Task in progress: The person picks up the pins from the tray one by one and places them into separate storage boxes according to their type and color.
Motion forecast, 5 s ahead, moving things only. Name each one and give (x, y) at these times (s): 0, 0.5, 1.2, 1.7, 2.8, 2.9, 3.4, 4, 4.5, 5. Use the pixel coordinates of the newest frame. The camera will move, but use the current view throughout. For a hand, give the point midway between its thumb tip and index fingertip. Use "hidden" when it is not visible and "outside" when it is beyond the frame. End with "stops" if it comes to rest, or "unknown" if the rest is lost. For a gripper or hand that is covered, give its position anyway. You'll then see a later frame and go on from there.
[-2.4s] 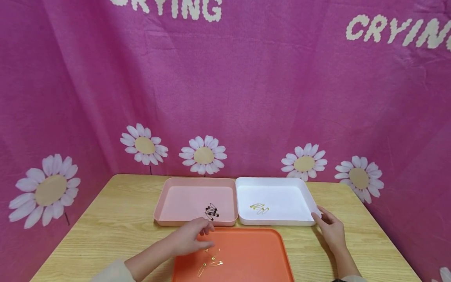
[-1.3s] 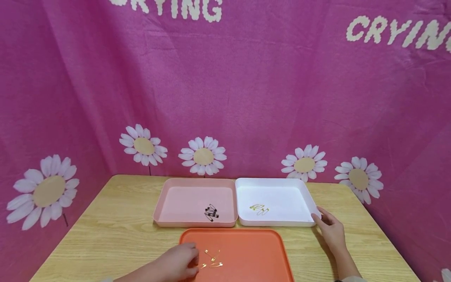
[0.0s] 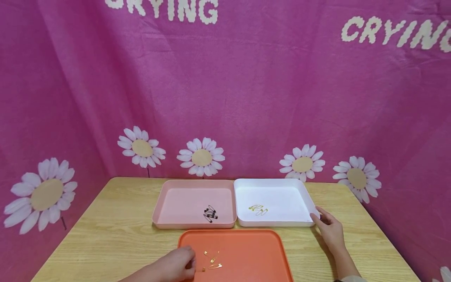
gold safety pin: (199, 270) (203, 252) (212, 217) (220, 209) (233, 198) (235, 197) (244, 197) (250, 192) (255, 192) (258, 198)
left hand: (198, 265) (200, 245) (211, 216) (217, 209) (231, 200) (232, 199) (241, 197) (248, 194) (253, 194) (256, 199)

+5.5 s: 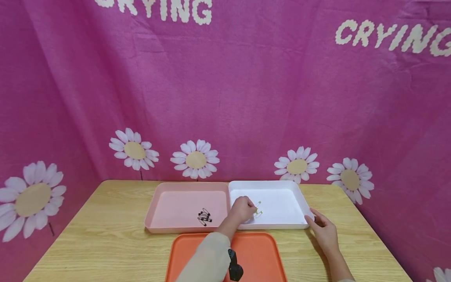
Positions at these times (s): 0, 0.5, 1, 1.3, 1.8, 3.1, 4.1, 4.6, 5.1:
left hand: (256, 207) (256, 212) (256, 204) (256, 201) (252, 201) (233, 215) (212, 245) (203, 250) (204, 253)

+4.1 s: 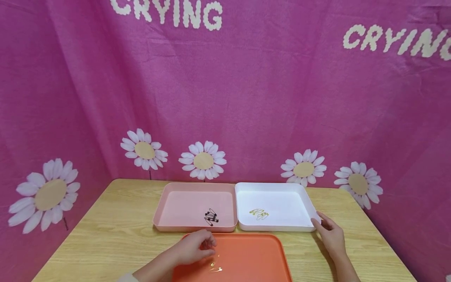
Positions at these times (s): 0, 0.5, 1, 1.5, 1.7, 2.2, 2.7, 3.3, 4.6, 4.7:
gold safety pin: (210, 260) (210, 260) (210, 258) (213, 257) (214, 256) (212, 256) (204, 244) (213, 225) (232, 204) (233, 203)
left hand: (219, 244) (210, 249) (211, 252) (212, 250) (211, 250) (207, 251) (204, 239) (213, 222) (231, 204) (232, 203)

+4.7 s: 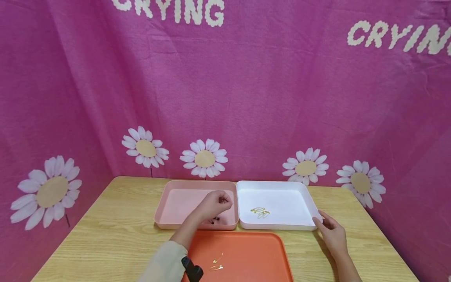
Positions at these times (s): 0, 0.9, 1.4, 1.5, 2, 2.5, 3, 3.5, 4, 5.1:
gold safety pin: (235, 201) (251, 191) (254, 193) (256, 194) (264, 201) (266, 209) hidden hidden hidden hidden
left hand: (234, 201) (249, 193) (253, 195) (254, 196) (262, 202) (264, 204) (262, 201) (256, 203) (243, 209) (217, 245)

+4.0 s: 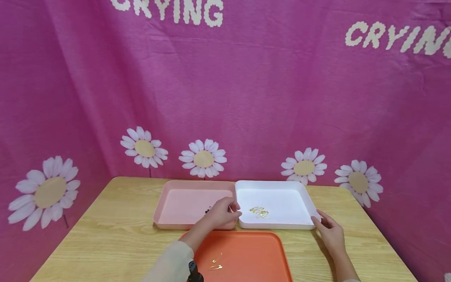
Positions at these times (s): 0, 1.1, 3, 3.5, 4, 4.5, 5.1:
gold safety pin: (216, 267) (216, 267) hidden hidden hidden (226, 235) (237, 216)
left hand: (242, 209) (217, 245) (219, 275) (218, 272) unknown

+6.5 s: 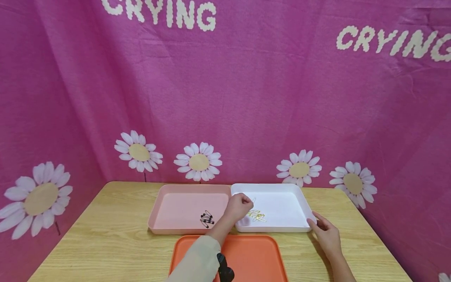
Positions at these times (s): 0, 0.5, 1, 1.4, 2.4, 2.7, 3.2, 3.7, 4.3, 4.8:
gold safety pin: (213, 262) (213, 262) (213, 262) (213, 262) (213, 262) (213, 262) (213, 262) (215, 265) (221, 250) (235, 228)
left hand: (252, 202) (251, 203) (249, 202) (241, 205) (226, 233) (215, 247) (212, 261) (212, 260) (218, 248) (228, 227)

